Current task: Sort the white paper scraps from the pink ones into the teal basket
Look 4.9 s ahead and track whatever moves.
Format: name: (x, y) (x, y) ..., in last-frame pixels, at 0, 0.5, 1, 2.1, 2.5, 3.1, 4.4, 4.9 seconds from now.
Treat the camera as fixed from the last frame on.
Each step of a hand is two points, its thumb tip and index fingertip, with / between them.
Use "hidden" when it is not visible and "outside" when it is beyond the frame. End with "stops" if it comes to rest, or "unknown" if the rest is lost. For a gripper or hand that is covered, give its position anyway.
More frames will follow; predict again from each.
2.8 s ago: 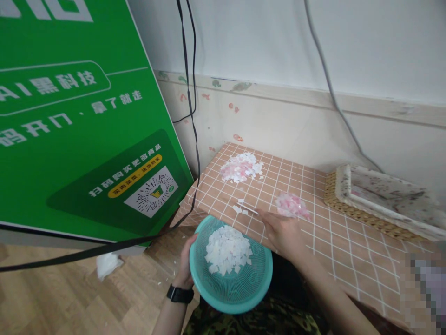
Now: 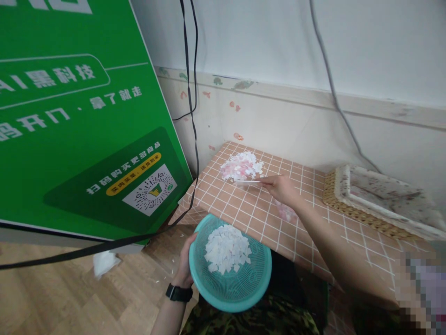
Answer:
white scraper card: (248, 182) (272, 204) (282, 175) (277, 183) (278, 178) (278, 171) (280, 174) (273, 174)
right hand: (261, 184)/(255, 181) (285, 194)/(279, 197) (295, 175)/(290, 173) (289, 180)/(283, 180) unknown

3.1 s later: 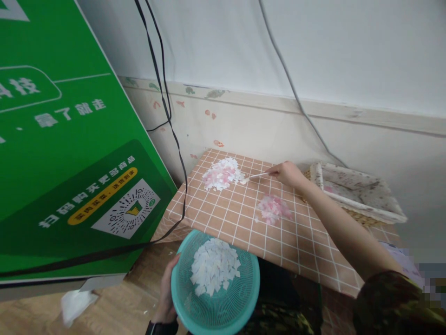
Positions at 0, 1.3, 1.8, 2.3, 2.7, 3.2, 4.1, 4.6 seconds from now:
white scraper card: (259, 175) (261, 178) (254, 179) (251, 181) (248, 183) (248, 181) (261, 207) (246, 203)
small clump of white paper scraps: (242, 181) (245, 188) (245, 188) (245, 188) (242, 190) (242, 194) (242, 194) (235, 203)

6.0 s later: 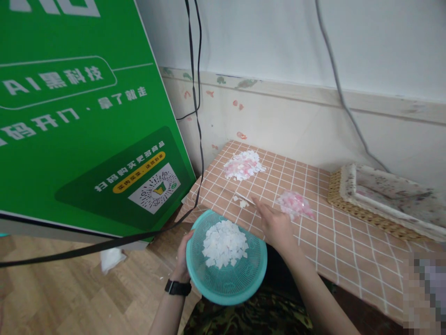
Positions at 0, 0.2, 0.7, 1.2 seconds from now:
white scraper card: (245, 198) (242, 206) (244, 204) (240, 219)
right hand: (265, 216)/(253, 199) (260, 218)/(251, 206) (261, 220)/(250, 206) (262, 235)/(247, 223)

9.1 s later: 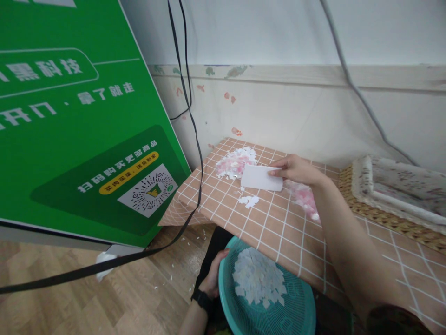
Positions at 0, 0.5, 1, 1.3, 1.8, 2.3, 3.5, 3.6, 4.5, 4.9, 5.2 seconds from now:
teal plastic basket: hidden hidden hidden (241, 295) (233, 299) (228, 294) (228, 286) stops
white scraper card: (262, 178) (264, 189) (254, 196) (250, 198) (249, 199) (246, 214) (256, 216) (255, 217) (280, 222) (280, 210) (259, 218)
small clump of white paper scraps: (249, 201) (249, 210) (248, 215) (245, 218) (245, 218) (244, 222) (237, 225) stops
right hand: (273, 174)/(268, 175) (274, 182)/(266, 180) (265, 189)/(257, 187) (260, 192)/(253, 189) (261, 196)/(254, 193) (269, 221)/(256, 212) (272, 224)/(264, 214) (269, 224)/(259, 215) (296, 224)/(293, 211) (294, 213)/(290, 203) (275, 227)/(267, 215)

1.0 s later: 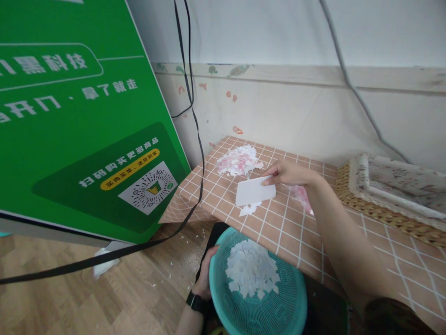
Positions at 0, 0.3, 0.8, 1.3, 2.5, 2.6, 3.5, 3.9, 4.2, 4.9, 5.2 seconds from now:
teal plastic basket: hidden (242, 287) (234, 290) (229, 285) (229, 278) stops
white scraper card: (255, 191) (251, 192) (250, 193) (248, 208) (257, 210) (256, 211) (280, 215) (280, 204) (260, 212) (253, 241) (249, 240)
small clump of white paper scraps: (249, 208) (247, 211) (247, 211) (246, 215) (239, 218) (241, 219) (241, 219) (241, 219) (241, 219) (232, 228) (228, 231)
right hand: (266, 184)/(258, 183) (261, 187)/(254, 184) (262, 191)/(255, 188) (270, 215)/(256, 206) (273, 217)/(264, 208) (270, 217)/(260, 208) (296, 216)/(292, 204) (294, 206)/(289, 197) (275, 219)/(267, 209) (280, 261)/(268, 243) (274, 262)/(261, 245)

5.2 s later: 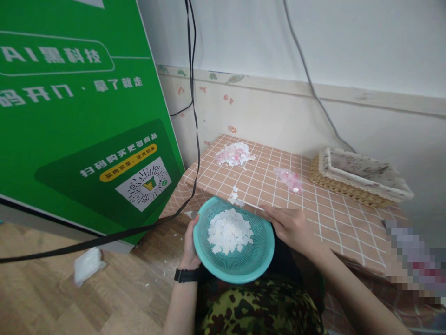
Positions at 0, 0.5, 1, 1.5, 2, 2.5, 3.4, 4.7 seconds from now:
white scraper card: (251, 205) (238, 193) (237, 195) (225, 175) (240, 177) (256, 178) (259, 166) (254, 170)
right hand: (270, 217)/(260, 206) (256, 207)/(245, 197) (256, 211)/(243, 200) (225, 188)/(223, 185) unknown

